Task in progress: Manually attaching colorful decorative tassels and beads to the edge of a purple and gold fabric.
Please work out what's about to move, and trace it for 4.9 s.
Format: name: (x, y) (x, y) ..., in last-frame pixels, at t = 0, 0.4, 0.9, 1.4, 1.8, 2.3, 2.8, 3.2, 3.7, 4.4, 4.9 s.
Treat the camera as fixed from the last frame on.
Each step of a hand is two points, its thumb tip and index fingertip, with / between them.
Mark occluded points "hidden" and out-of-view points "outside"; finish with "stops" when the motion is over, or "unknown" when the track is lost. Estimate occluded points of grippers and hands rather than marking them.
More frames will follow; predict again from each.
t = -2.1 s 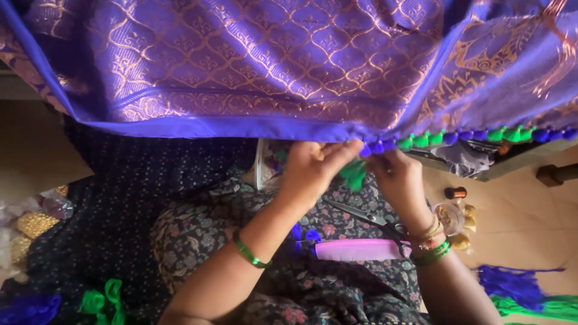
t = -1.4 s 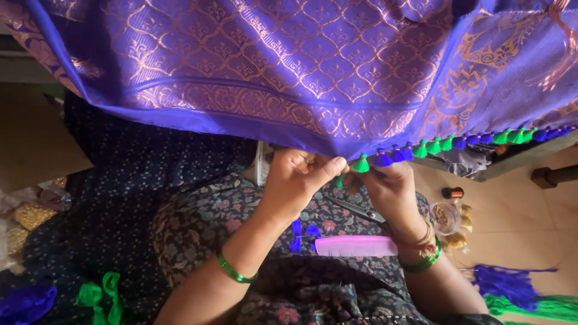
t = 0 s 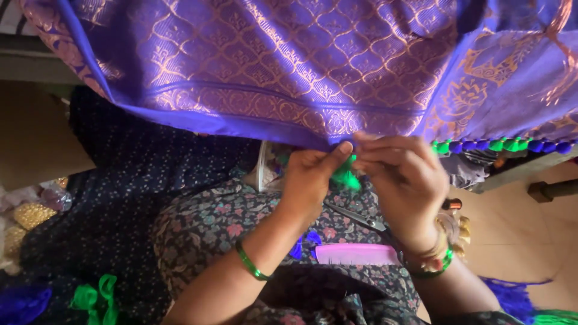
pink plastic comb: (359, 254) (359, 254) (359, 254) (359, 254) (359, 254) (359, 254) (359, 254) (359, 254) (359, 254) (364, 256) (363, 238)
black-handled scissors: (368, 223) (368, 223) (368, 223) (368, 223) (368, 223) (368, 223) (368, 223) (368, 223) (368, 223) (368, 223) (345, 218)
green thread bundle on a needle: (346, 176) (352, 171) (350, 173) (356, 152) (357, 156) (365, 149) (351, 178) (339, 166) (346, 172) (336, 157) (333, 156)
purple and gold fabric: (303, 70) (305, 67) (306, 68) (308, 73) (306, 73) (307, 74) (311, 76) (307, 81) (321, 119) (322, 107) (310, 86)
left hand: (346, 146)/(355, 156) (349, 150)/(354, 167) (347, 157)/(348, 169) (358, 164)/(349, 165) (343, 160)/(330, 155) (347, 148)/(354, 160) (346, 168)/(353, 166) (338, 165)/(346, 167) (355, 150)/(355, 153) (345, 138)/(348, 136) (344, 140)/(347, 140)
right hand: (361, 153)/(371, 151) (388, 134)/(394, 136) (393, 131)/(394, 135) (388, 134)/(399, 134) (387, 137)/(400, 136) (420, 127)/(436, 131) (368, 213)/(369, 202) (365, 153)/(344, 166) (354, 162)/(352, 163) (374, 262)/(363, 251) (375, 241)/(363, 221)

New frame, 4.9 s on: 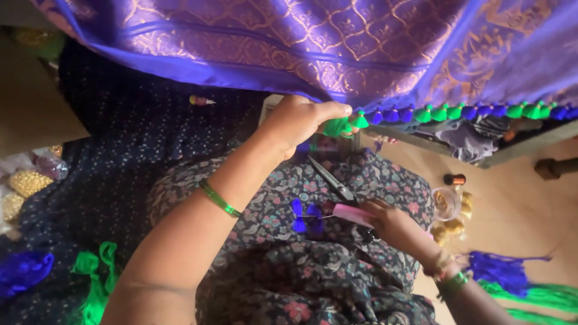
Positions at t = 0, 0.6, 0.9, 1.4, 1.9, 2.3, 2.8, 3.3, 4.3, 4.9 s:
pink plastic comb: (363, 217) (400, 248) (439, 172) (416, 128) (412, 145) (376, 198) (341, 232) stops
black-handled scissors: (345, 193) (384, 221) (389, 226) stops
green thread bundle on a needle: (335, 127) (335, 129) (338, 133) (338, 122) (333, 133) (337, 134) (344, 140) (342, 139) (341, 143) (349, 135)
purple and gold fabric: (312, 47) (308, 41) (316, 39) (311, 38) (305, 36) (304, 37) (305, 31) (313, 23) (318, 29) (316, 16)
left hand: (347, 109)/(350, 110) (349, 112)/(350, 114) (348, 115)/(353, 123) (347, 113)/(348, 117) (346, 114)/(347, 112) (347, 116)/(351, 122) (344, 143)/(351, 149) (349, 126)/(351, 128) (341, 124)/(344, 127) (352, 123)/(357, 127)
right hand: (375, 220)/(363, 200) (406, 249)/(398, 235) (414, 182)/(399, 161) (374, 149)/(362, 135) (371, 152)/(360, 141) (358, 212)/(343, 202) (368, 124)/(347, 131) (348, 138)/(343, 131) (571, 81)/(555, 84) (397, 124)/(397, 126)

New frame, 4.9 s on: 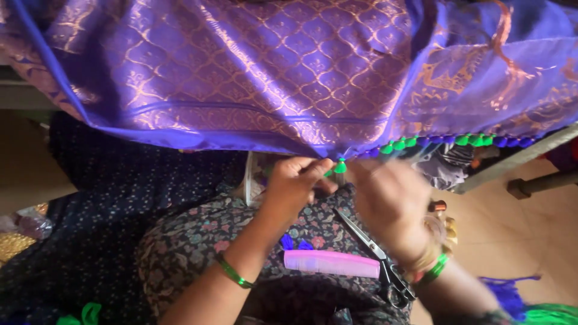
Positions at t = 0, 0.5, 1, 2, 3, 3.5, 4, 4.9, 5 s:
green thread bundle on a needle: (327, 173) (332, 172) (324, 171) (323, 173) hidden hidden (318, 169) (316, 181) (316, 180)
purple and gold fabric: (289, 77) (277, 95) (274, 99) (274, 99) (275, 101) (282, 98) stops
left hand: (328, 162)/(334, 166) (324, 163)/(332, 165) (317, 160)/(323, 167) (320, 161)/(324, 166) (324, 171)/(321, 178) (309, 168)/(311, 159) (314, 174)/(315, 169) stops
right hand: (364, 163)/(365, 165) (343, 197)/(341, 191) (471, 201)/(460, 197) (377, 218)/(377, 193) (332, 163)/(322, 160) (317, 153)/(309, 149) (336, 174)/(332, 166) (319, 177)/(321, 160) (322, 180)/(324, 166)

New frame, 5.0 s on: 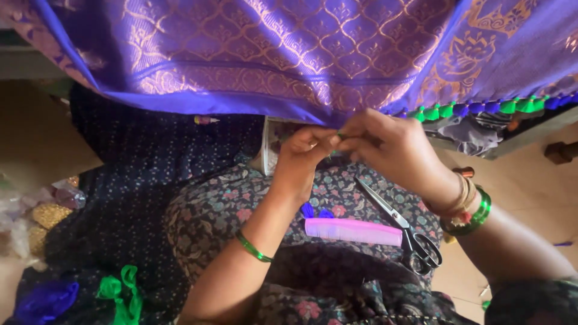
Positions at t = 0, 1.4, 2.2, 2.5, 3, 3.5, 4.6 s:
green thread bundle on a needle: (339, 146) (341, 136) hidden hidden (346, 143) hidden (349, 139)
purple and gold fabric: (305, 58) (314, 48) (313, 51) (312, 50) (308, 53) (316, 52) (334, 57)
right hand: (347, 145)/(350, 129) (351, 129)/(349, 132) (347, 131)/(352, 126) (361, 133)/(360, 126) (356, 134)/(352, 122) (358, 136)/(358, 126) (369, 145)/(364, 137)

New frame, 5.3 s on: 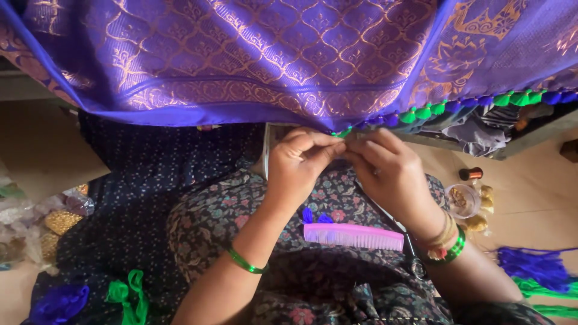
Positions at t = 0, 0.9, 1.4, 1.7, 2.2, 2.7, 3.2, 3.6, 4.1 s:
black-handled scissors: (397, 225) (397, 225) (397, 225) (397, 225) (397, 225) (390, 219) (417, 232) (392, 205) (392, 193)
green thread bundle on a needle: (338, 135) (344, 139) (348, 141) (341, 142) (337, 158) (330, 142) (323, 129) (316, 133) (315, 131)
purple and gold fabric: (300, 61) (279, 80) stops
left hand: (340, 146)/(338, 142) (327, 142)/(322, 133) (342, 147)/(335, 143) (344, 150)/(336, 147) (330, 145)/(325, 146) (332, 153)/(325, 152) (320, 132)/(316, 137) (307, 141)/(302, 147) (306, 130)/(304, 129)
right hand: (354, 151)/(350, 141) (344, 139)/(338, 128) (371, 141)/(374, 131) (358, 148)/(359, 140) (368, 150)/(371, 148) (399, 235)/(395, 228) (439, 265)/(438, 248) (423, 249)/(423, 236) (420, 222)/(423, 214)

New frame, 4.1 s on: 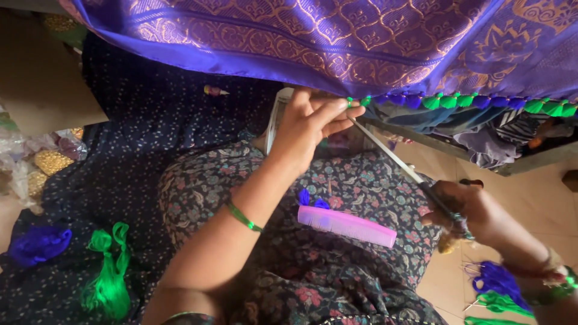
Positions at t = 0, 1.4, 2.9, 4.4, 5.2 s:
black-handled scissors: (417, 180) (421, 125) (400, 203) stops
green thread bundle on a needle: (349, 104) (349, 120) (395, 129) (427, 204) (436, 189)
left hand: (339, 100)/(338, 100) (347, 114)/(355, 113) (314, 262)/(310, 259) unknown
right hand: (429, 217)/(433, 210) (443, 174)/(475, 151) (412, 131)/(409, 121) (432, 216)/(428, 193) unknown

